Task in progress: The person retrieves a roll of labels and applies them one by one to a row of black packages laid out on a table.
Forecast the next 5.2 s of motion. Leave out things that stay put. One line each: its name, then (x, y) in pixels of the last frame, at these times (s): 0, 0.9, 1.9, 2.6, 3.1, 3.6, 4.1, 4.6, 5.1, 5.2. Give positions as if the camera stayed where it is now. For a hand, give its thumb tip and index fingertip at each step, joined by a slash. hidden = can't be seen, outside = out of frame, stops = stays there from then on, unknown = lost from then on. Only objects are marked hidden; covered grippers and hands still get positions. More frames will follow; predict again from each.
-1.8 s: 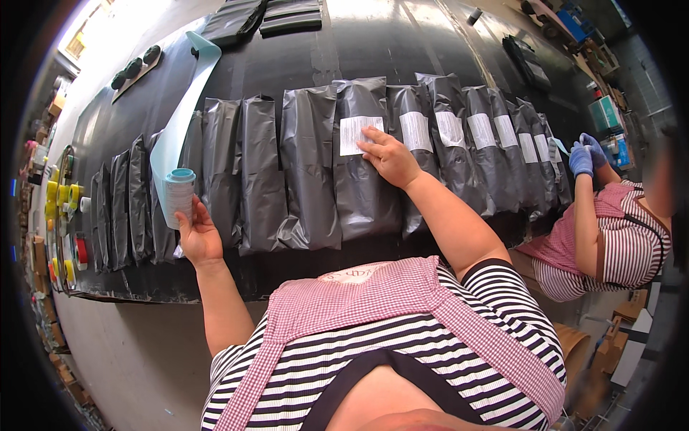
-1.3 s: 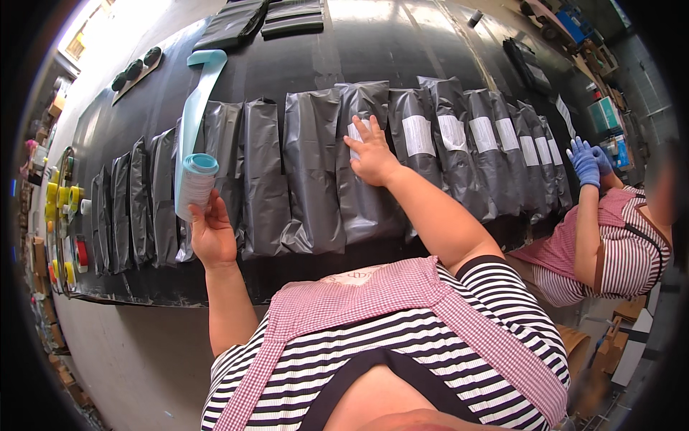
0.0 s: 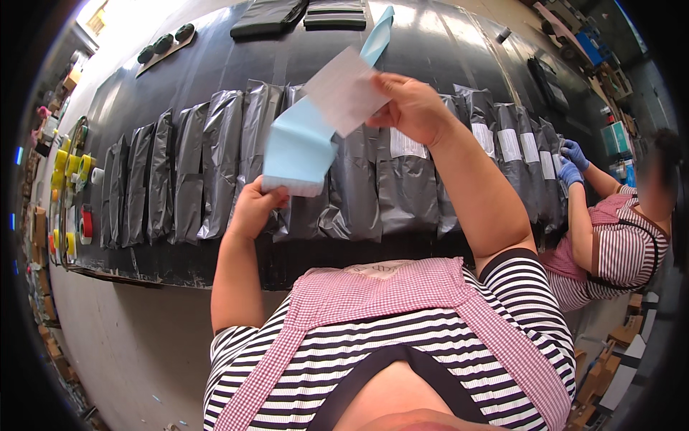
label roll with blue backing: (293, 181) (200, 160) (302, 193) (279, 193) (246, 191) (116, 176) (129, 169) (133, 168) (174, 166) (194, 180)
white printed label: (347, 91) (348, 134) stops
white printed label: hidden hidden hidden hidden (260, 147) (288, 131) (291, 134) stops
left hand: (284, 187)/(285, 186) (192, 177)/(197, 166) (303, 216)/(306, 202) (275, 216)/(278, 203) (240, 207)/(244, 202) (115, 193)/(124, 177) (125, 185)/(134, 171) (129, 185)/(138, 171) (159, 182)/(166, 171) (176, 184)/(186, 174)
right hand: (379, 75)/(359, 84) (353, 171)/(349, 148) (317, 214)/(303, 177) (297, 208)/(283, 180) (282, 127)/(280, 132) (300, 154)/(296, 134) (305, 156)/(298, 139) (293, 155)/(295, 136) (280, 171)/(276, 142) (250, 208)/(229, 194)

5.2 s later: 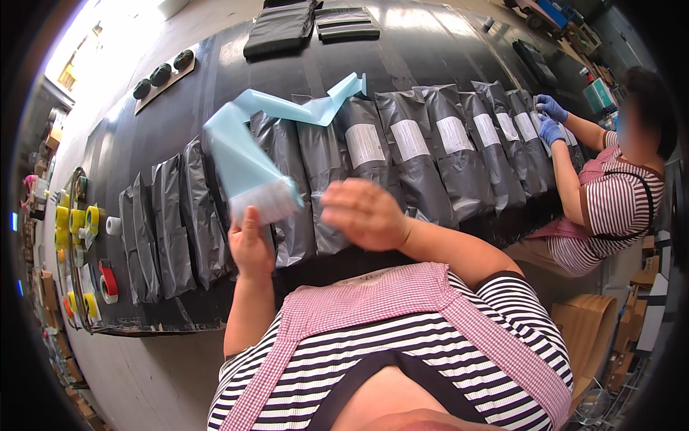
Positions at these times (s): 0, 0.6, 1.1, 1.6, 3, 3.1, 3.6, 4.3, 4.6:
label roll with blue backing: (265, 201) (301, 211) (294, 217) (148, 197) (206, 206) (212, 212) (244, 262) (198, 275) (207, 263)
white printed label: hidden hidden (300, 186) (329, 136) (321, 144) stops
left hand: (246, 209)/(252, 197) (311, 233)/(311, 221) (288, 240)/(289, 228) (148, 213)/(154, 199) (199, 228)/(203, 212) (205, 236)/(208, 219) (223, 269)/(232, 248) (211, 288)/(213, 282) (215, 278)/(213, 269)
right hand: (345, 219)/(328, 207) (320, 228)/(305, 201) (305, 175)/(305, 180) (340, 154)/(329, 137) (325, 191)/(315, 163) (325, 185)/(317, 160) (293, 274)/(266, 275) (214, 294)/(198, 280) (212, 274)/(206, 260)

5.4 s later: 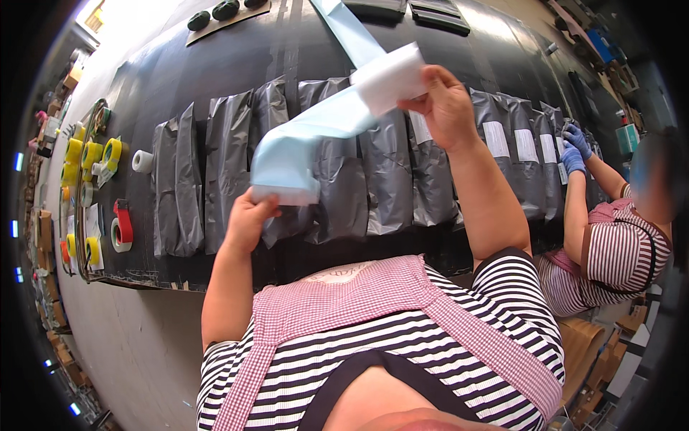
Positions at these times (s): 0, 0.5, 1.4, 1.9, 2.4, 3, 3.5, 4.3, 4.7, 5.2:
label roll with blue backing: (284, 186) (224, 170) (240, 179) (268, 188) (277, 193) (267, 189) (213, 165) (225, 170) (218, 198) (224, 197)
white printed label: (388, 79) (390, 124) (375, 125) (388, 130) stops
white printed label: hidden hidden hidden hidden hidden (251, 172) (321, 126) (331, 126) (332, 133) (332, 133)
left hand: (272, 195)/(274, 191) (206, 186)/(214, 176) (221, 194)/(230, 184) (242, 188)/(255, 177) (275, 214)/(282, 208) (255, 207)/(259, 204) (200, 179)/(208, 178) (208, 185)/(217, 182) (204, 192)/(221, 186) (228, 214)/(233, 205)
right hand: (421, 79)/(408, 76) (399, 145)/(393, 128) (368, 147)/(367, 118) (354, 165)/(346, 138) (292, 217)/(277, 185) (279, 149)/(279, 150) (341, 148)/(332, 131) (329, 154)/(328, 128) (254, 224)/(228, 216) (237, 216)/(219, 191)

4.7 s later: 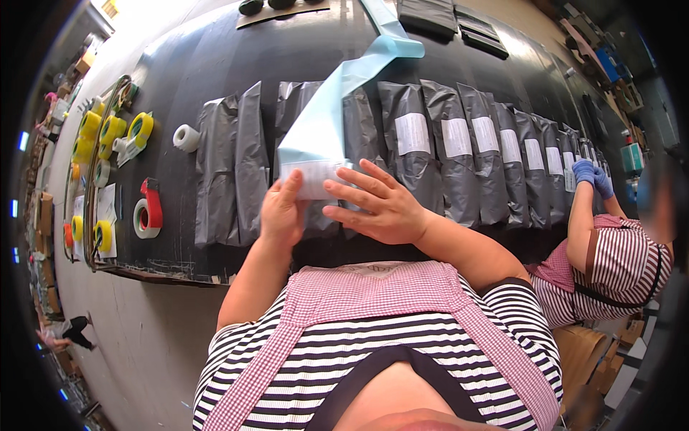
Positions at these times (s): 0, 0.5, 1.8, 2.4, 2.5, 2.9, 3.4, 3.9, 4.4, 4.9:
label roll with blue backing: (314, 179) (321, 178) (239, 155) (245, 151) (247, 153) (269, 170) (280, 195) (261, 194) (204, 179) (206, 185)
white printed label: hidden hidden hidden hidden hidden hidden hidden (256, 192) (303, 99) (305, 133)
left hand: (293, 172)/(310, 168) (319, 198)/(323, 189) (227, 169)/(236, 162) (233, 166)/(242, 160) (233, 168)/(243, 162) (253, 172)/(261, 164) (280, 217)/(282, 203) (270, 217)/(271, 204) (201, 194)/(203, 187) (200, 199)/(203, 193)
right hand: (357, 208)/(334, 197) (336, 200)/(326, 170) (361, 146)/(351, 136) (344, 152)/(342, 122) (345, 155)/(344, 122) (333, 169)/(327, 137) (290, 218)/(277, 176) (276, 204)/(269, 189) (312, 123)/(306, 108) (308, 156)/(305, 140)

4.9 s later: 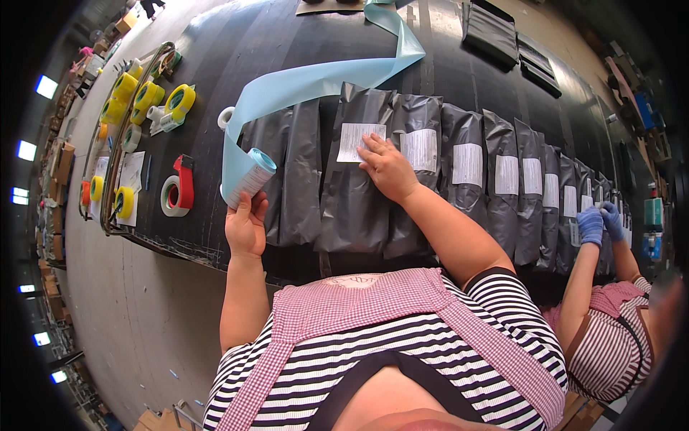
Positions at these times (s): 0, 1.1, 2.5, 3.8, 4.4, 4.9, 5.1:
label roll with blue backing: (249, 178) (270, 203) (211, 156) (213, 162) (229, 183) (216, 196) (231, 194)
white printed label: hidden hidden (280, 134) (312, 130) (297, 139) stops
white printed label: hidden hidden hidden hidden hidden (212, 192) (223, 181)
left hand: (241, 192)/(244, 185) (261, 219)/(275, 205) (198, 163)/(206, 160) (196, 163)/(206, 157) (228, 203)/(240, 188) (224, 215)/(225, 202) (228, 211)/(229, 199)
right hand: (361, 167)/(360, 149) (276, 231)/(260, 195) (296, 156)/(287, 140) (309, 157)/(305, 139) (242, 205)/(222, 180) (223, 207)/(221, 196) (225, 177)/(230, 175)

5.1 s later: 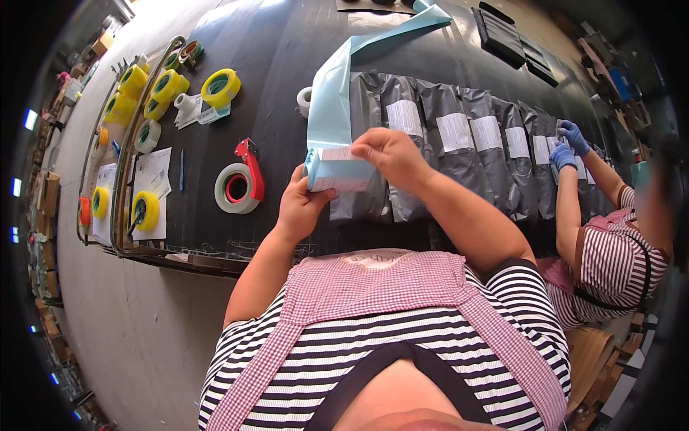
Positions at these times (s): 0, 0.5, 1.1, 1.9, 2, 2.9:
label roll with blue backing: (336, 172) (244, 130) (254, 141) (317, 188) (315, 205) (314, 270)
white printed label: (342, 154) (359, 109) (357, 119) stops
left hand: (332, 192)/(333, 179) (235, 146)/(239, 135) (241, 157)/(246, 144) (305, 184)/(310, 181) (307, 202)/(311, 198) (304, 261)/(315, 256)
right hand: (354, 147)/(353, 147) (363, 128)/(359, 110) (365, 164)/(368, 160) (322, 168)/(298, 134) (328, 192)/(305, 160) (306, 247)/(312, 251)

